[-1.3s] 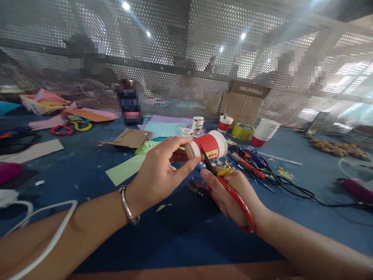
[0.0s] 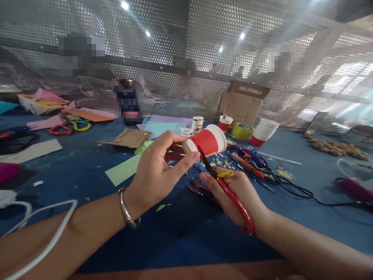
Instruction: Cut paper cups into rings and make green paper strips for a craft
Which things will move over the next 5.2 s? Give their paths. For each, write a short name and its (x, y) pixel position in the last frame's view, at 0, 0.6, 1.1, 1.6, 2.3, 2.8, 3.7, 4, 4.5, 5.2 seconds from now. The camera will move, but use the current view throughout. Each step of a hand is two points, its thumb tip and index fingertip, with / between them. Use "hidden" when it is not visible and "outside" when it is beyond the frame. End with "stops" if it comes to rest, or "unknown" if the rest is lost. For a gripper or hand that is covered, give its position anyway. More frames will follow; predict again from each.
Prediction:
shallow paper cup base: (191, 148) (192, 149) (194, 150) (194, 152) (191, 145) (192, 150) (193, 153) (193, 155) (193, 155) (197, 166)
left hand: (199, 157)/(191, 145) (199, 159)/(197, 149) (199, 147)/(194, 145) (204, 155)/(198, 150) (197, 157)/(193, 139) (199, 160)/(193, 145) (202, 162)/(197, 147) (201, 162)/(196, 150) (200, 163)/(196, 151) (204, 170)/(203, 161)
right hand: (201, 174)/(211, 191) (201, 172)/(217, 200) (202, 171)/(214, 190) (201, 171)/(218, 200) (199, 173)/(214, 193) (200, 171)/(212, 192) (201, 170)/(220, 201) (200, 170)/(221, 203) (200, 169)/(220, 203) (201, 167)/(224, 204)

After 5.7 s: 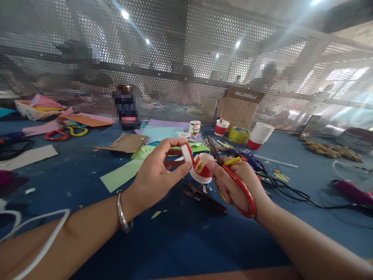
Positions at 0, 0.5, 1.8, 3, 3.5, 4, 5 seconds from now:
red and white paper cup: (202, 167) (210, 164) (205, 166) (205, 165) (206, 165) (208, 163) (210, 160)
scissors with red and yellow handles: (222, 164) (223, 169) (213, 178) (218, 171) stops
shallow paper cup base: (187, 156) (199, 162) (191, 159) (191, 160) (189, 160) (193, 166) (191, 167)
left hand: (193, 164)/(189, 144) (200, 173)/(201, 152) (198, 164)/(195, 151) (198, 169)/(193, 150) (183, 151)/(196, 147) (185, 158)/(198, 153) (184, 160)/(201, 160)
right hand: (206, 162)/(219, 185) (201, 175)/(205, 174) (196, 188)/(199, 169) (206, 173)/(217, 181) (202, 175)/(212, 171) (207, 175)/(210, 168) (211, 172)/(216, 175)

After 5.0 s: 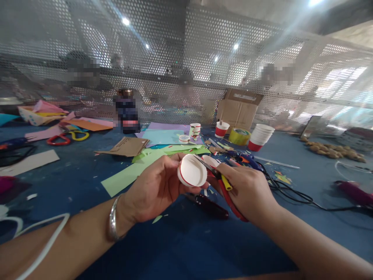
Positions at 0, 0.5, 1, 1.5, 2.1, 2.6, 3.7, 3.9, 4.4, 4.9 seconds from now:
left hand: (184, 164)/(201, 164) (184, 165)/(201, 168) (183, 168)/(201, 170) (190, 165)/(200, 159) (203, 183)/(198, 161) (203, 183)/(199, 162) (198, 184)/(205, 166) (198, 184)/(205, 167) (196, 188)/(206, 168) (194, 187)/(206, 170)
right hand: (212, 175)/(217, 178) (215, 176)/(218, 180) (217, 177)/(219, 182) (217, 173)/(221, 178) (214, 171)/(220, 177) (216, 172)/(213, 169) (217, 175)/(219, 177) (221, 175)/(220, 177) (226, 174)/(222, 178) (222, 175)/(217, 174)

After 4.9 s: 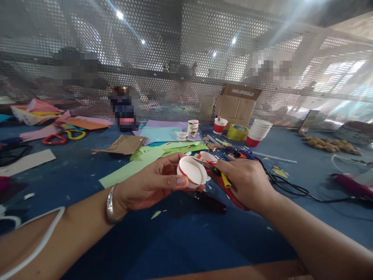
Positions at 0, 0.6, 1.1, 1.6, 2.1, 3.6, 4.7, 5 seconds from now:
shallow paper cup base: (192, 172) (191, 174) (191, 178) (191, 181) (192, 184) (187, 158) (188, 178) (183, 166)
left hand: (191, 182)/(203, 166) (189, 186)/(202, 171) (186, 189)/(204, 173) (185, 191)/(203, 177) (188, 195)/(204, 179) (191, 159)/(192, 152) (197, 173)/(191, 159) (189, 165)/(188, 156)
right hand: (220, 170)/(215, 170) (219, 173)/(219, 176) (218, 174)/(218, 177) (220, 174)/(218, 178) (220, 177)/(217, 178) (205, 180)/(222, 182) (200, 181)/(206, 175) (201, 180)/(207, 173)

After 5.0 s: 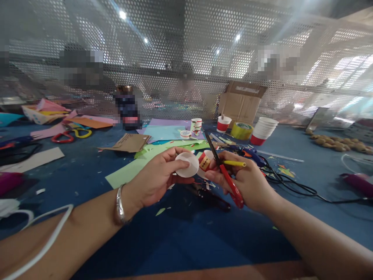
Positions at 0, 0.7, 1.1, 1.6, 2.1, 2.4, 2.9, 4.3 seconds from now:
red and white paper cup: (206, 161) (205, 164) (206, 165) (206, 164) (225, 157) (224, 153) (222, 151) (269, 109)
scissors with red and yellow handles: (221, 164) (220, 165) (221, 164) (229, 155) (242, 143) (237, 148) (218, 175) (213, 178)
shallow paper cup base: (187, 164) (168, 164) (168, 177) (170, 179) (175, 174) (175, 162) (175, 159) (180, 161)
shallow paper cup base: (167, 182) (167, 182) (167, 182) (171, 184) (175, 179) (178, 166) (178, 162) (183, 164)
left hand: (193, 162)/(191, 154) (176, 157)/(175, 160) (175, 169)/(172, 174) (176, 169)/(173, 174) (178, 165)/(175, 169) (176, 153)/(173, 158) (176, 151)/(174, 156) (183, 152)/(180, 158)
right hand: (205, 178)/(211, 171) (206, 172)/(213, 168) (209, 168)/(216, 165) (216, 161)/(223, 153) (230, 147)/(232, 142) (234, 154)/(231, 147) (226, 180)/(215, 168) (277, 111)/(278, 111)

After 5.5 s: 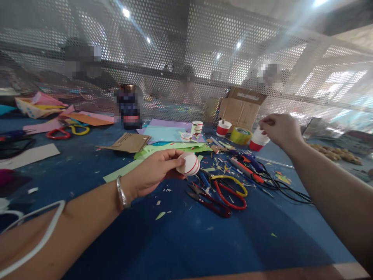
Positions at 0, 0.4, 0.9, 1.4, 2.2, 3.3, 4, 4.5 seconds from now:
scissors with red and yellow handles: (216, 182) (216, 182) (216, 182) (216, 182) (218, 183) (233, 150) (222, 163) (214, 173)
shallow paper cup base: (187, 163) (191, 166) (194, 172) (199, 166) (183, 153) (190, 158) (191, 159) (193, 161)
shallow paper cup base: (192, 166) (192, 171) (194, 176) (197, 163) (181, 154) (192, 155) (193, 156) (195, 158)
left hand: (190, 158)/(192, 160) (193, 163)/(195, 163) (199, 170)/(198, 164) (200, 169)/(199, 158) (192, 154)/(178, 159) (192, 157)/(189, 145) (195, 161)/(191, 145) (201, 169)/(194, 152)
right hand: (255, 126)/(253, 127) (201, 160)/(200, 163) (201, 168)/(200, 167) (209, 165)/(206, 159) (228, 187)/(226, 186) (232, 148)/(227, 157) (214, 176)/(213, 162) (201, 193)/(204, 171)

